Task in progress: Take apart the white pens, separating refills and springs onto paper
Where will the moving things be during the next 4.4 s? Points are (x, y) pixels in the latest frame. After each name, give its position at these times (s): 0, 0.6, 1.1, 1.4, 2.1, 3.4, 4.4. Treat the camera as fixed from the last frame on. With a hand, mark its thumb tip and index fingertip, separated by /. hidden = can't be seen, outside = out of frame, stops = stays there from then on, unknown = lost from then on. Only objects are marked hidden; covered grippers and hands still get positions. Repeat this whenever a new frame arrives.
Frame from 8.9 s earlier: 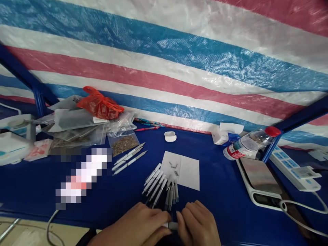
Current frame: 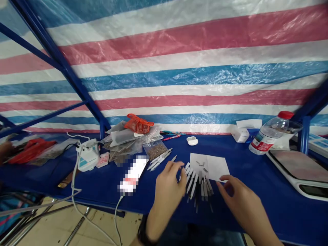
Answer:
white pen barrel: (186, 168) (186, 165) (188, 154) (190, 154) (191, 154) (186, 157) (192, 159)
grey pen grip with metal tip: (222, 181) (217, 168) (204, 162) (205, 189) (195, 207) (205, 157) (217, 153)
left hand: (178, 168)/(180, 165) (181, 168)/(182, 169) (185, 158)/(185, 158) (187, 157)/(187, 157) (188, 156)/(189, 158) (197, 159)/(192, 165) (197, 159)/(199, 160)
right hand: (220, 182)/(222, 182) (216, 176)/(220, 177) (201, 162)/(203, 166) (207, 191)/(200, 199) (202, 205)/(198, 213) (197, 155)/(201, 161) (212, 150)/(214, 159)

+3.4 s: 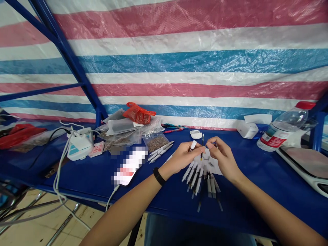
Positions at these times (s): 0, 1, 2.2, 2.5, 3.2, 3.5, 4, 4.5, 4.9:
white pen barrel: (193, 145) (199, 148) (187, 144) (188, 144) (194, 146) (194, 147) (196, 148) (197, 151) (199, 154)
grey pen grip with metal tip: (216, 145) (231, 140) (223, 140) (217, 148) (204, 153) (204, 154) (206, 154) (231, 140) (238, 138)
black ink refill: (204, 145) hidden (193, 136) (195, 136) (202, 139) (203, 140) (205, 141) (207, 144) (209, 147)
left hand: (208, 146)/(200, 154) (206, 147)/(207, 151) (195, 137)/(196, 144) (196, 139)/(197, 143) (201, 145)/(199, 149) (200, 146)/(199, 150) (202, 148)/(202, 152) (204, 150)/(202, 155) (206, 153)/(204, 158)
right hand: (208, 142)/(210, 150) (226, 136)/(226, 148) (214, 136)/(215, 146) (206, 150)/(210, 152) (203, 154)/(203, 157) (202, 155)/(204, 159) (202, 155)/(207, 158) (219, 137)/(226, 143) (223, 136)/(228, 143)

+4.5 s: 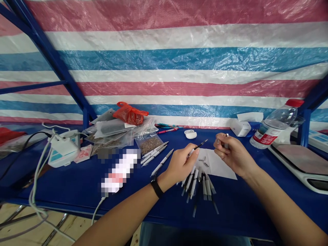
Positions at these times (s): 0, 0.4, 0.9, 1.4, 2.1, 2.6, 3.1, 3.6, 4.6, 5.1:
grey pen grip with metal tip: (225, 139) (232, 137) (230, 141) (226, 143) (227, 145) (221, 145) (224, 141) (223, 139) (221, 141) (206, 149)
small metal spring: hidden (217, 140) (212, 141) (208, 141) (209, 143) (205, 145) (210, 146) hidden hidden hidden
left hand: (198, 151)/(197, 156) (200, 154)/(199, 159) (200, 153)/(197, 160) (199, 152)/(195, 159) (199, 152)/(199, 157) (198, 150)/(201, 152) (199, 153)/(203, 155) (199, 152)/(205, 142) (200, 154)/(210, 144) (202, 154)/(204, 146)
right hand: (213, 137)/(220, 143) (217, 136)/(222, 142) (213, 137)/(217, 141) (212, 140)/(213, 144) (209, 141)/(212, 144) (206, 141)/(208, 146) (227, 129)/(216, 140) (229, 131)/(218, 139) (225, 132)/(216, 141) (206, 141)/(199, 149)

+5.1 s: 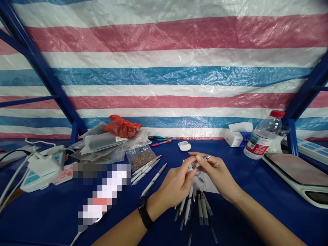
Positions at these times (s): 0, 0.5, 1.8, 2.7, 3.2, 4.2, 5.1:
white pen barrel: hidden hidden hidden hidden hidden (176, 191) (179, 172)
left hand: (194, 169)/(198, 160) (195, 169)/(193, 174) (192, 171)/(191, 173) (192, 172)/(192, 173) (191, 171)/(190, 171) (167, 174)/(164, 174) (173, 180)/(174, 182)
right hand: (197, 156)/(191, 164) (199, 155)/(196, 170) (196, 156)/(210, 171) (193, 158)/(207, 175) (192, 157)/(205, 175) (199, 172)/(203, 175) (199, 164)/(205, 166)

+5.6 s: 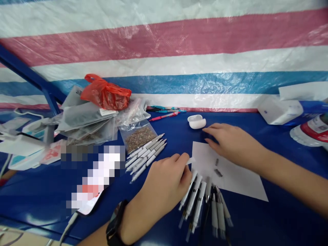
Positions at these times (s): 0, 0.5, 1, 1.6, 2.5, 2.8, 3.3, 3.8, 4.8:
white pen barrel: (190, 161) (192, 159) (184, 160) (178, 161) (177, 162) (184, 169) (189, 173) (180, 169) (159, 158)
left hand: (180, 166)/(183, 170) (183, 163)/(187, 163) (192, 159)/(193, 158) (189, 155)/(178, 167) (186, 158)/(176, 170) (188, 167)/(181, 176) (194, 175)/(194, 178) unknown
right hand: (208, 137)/(204, 136) (207, 134)/(204, 137) (196, 168)/(203, 166) (197, 173)/(196, 170) outside (217, 229)/(183, 207) (201, 189)/(172, 176) (171, 153)/(133, 158) (176, 160)/(175, 154)

